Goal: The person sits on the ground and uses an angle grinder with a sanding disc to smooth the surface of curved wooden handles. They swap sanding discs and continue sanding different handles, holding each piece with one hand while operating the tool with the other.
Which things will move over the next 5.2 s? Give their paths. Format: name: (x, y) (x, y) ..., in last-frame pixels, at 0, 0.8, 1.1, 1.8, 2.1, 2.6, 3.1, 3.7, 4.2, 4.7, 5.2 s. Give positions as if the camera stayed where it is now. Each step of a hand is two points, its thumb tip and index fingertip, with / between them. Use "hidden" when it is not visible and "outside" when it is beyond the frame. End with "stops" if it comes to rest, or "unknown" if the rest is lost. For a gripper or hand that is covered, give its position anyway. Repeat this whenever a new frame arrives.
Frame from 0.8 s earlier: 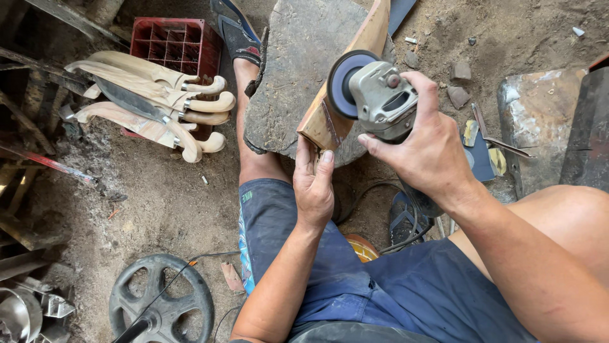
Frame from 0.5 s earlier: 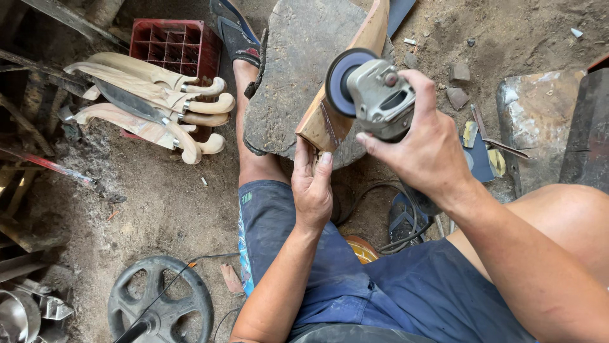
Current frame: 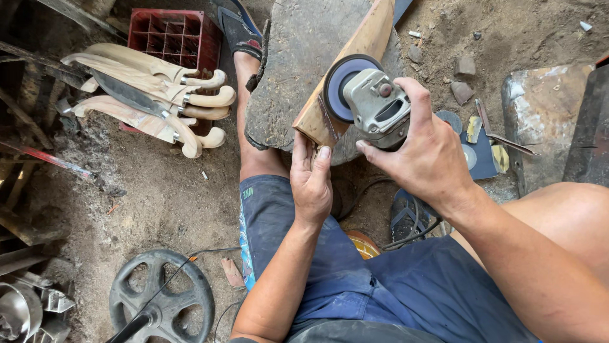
angle grinder with sanding disc: (377, 105) (382, 100) (376, 105) (373, 116) (375, 117) (372, 119) (377, 110) (356, 120) (359, 111) (353, 124) (364, 91)
curved wooden knife sheath: (346, 57) (355, 55) (353, 55) (346, 66) (345, 67) (345, 66) (347, 66) (349, 68) (340, 66) (345, 71) (343, 70)
left hand: (327, 149)/(307, 116) (332, 152)/(312, 119) (328, 150)/(308, 116) (322, 150)/(303, 116) (316, 147)/(300, 115) (319, 150)/(302, 117) (310, 154)/(294, 122) (308, 159)/(293, 129) (303, 157)/(289, 126) (308, 161)/(291, 129) (308, 162)/(291, 129)
right hand: (362, 147)/(399, 80) (365, 143)/(409, 74) (361, 144)/(401, 77) (359, 155)/(396, 90) (360, 156)/(396, 93) (359, 155)/(395, 92) (359, 151)/(393, 91) (348, 153)/(378, 91) (346, 154)/(377, 93) (345, 158)/(378, 94) (346, 133)/(383, 73)

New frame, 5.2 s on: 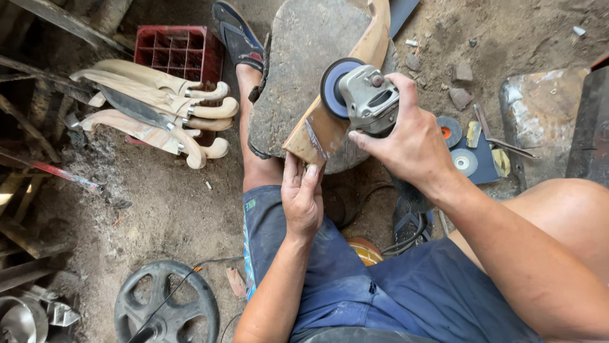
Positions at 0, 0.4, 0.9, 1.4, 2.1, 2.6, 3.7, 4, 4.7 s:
angle grinder with sanding disc: (368, 97) (364, 115) (362, 142) (368, 136) (358, 147) (364, 120) (357, 147) (407, 114) (363, 165)
curved wooden knife sheath: (346, 78) (345, 75) (340, 85) (343, 79) (343, 84) (344, 84) (343, 91) (343, 102) (332, 99)
left hand: (314, 168)/(297, 136) (307, 165)/(291, 134) (302, 163)/(289, 133) (303, 163)/(289, 133) (303, 165)/(288, 138) (301, 166)/(274, 137) (296, 142)/(298, 129) (300, 147)/(296, 131) (288, 144)/(294, 130)
right hand: (352, 139)/(386, 79) (350, 155)/(380, 94) (354, 176)/(381, 117) (357, 176)/(384, 118) (353, 180)/(378, 123) (352, 155)/(380, 100) (350, 180)/(375, 120) (381, 153)/(427, 100) (357, 203)/(378, 139)

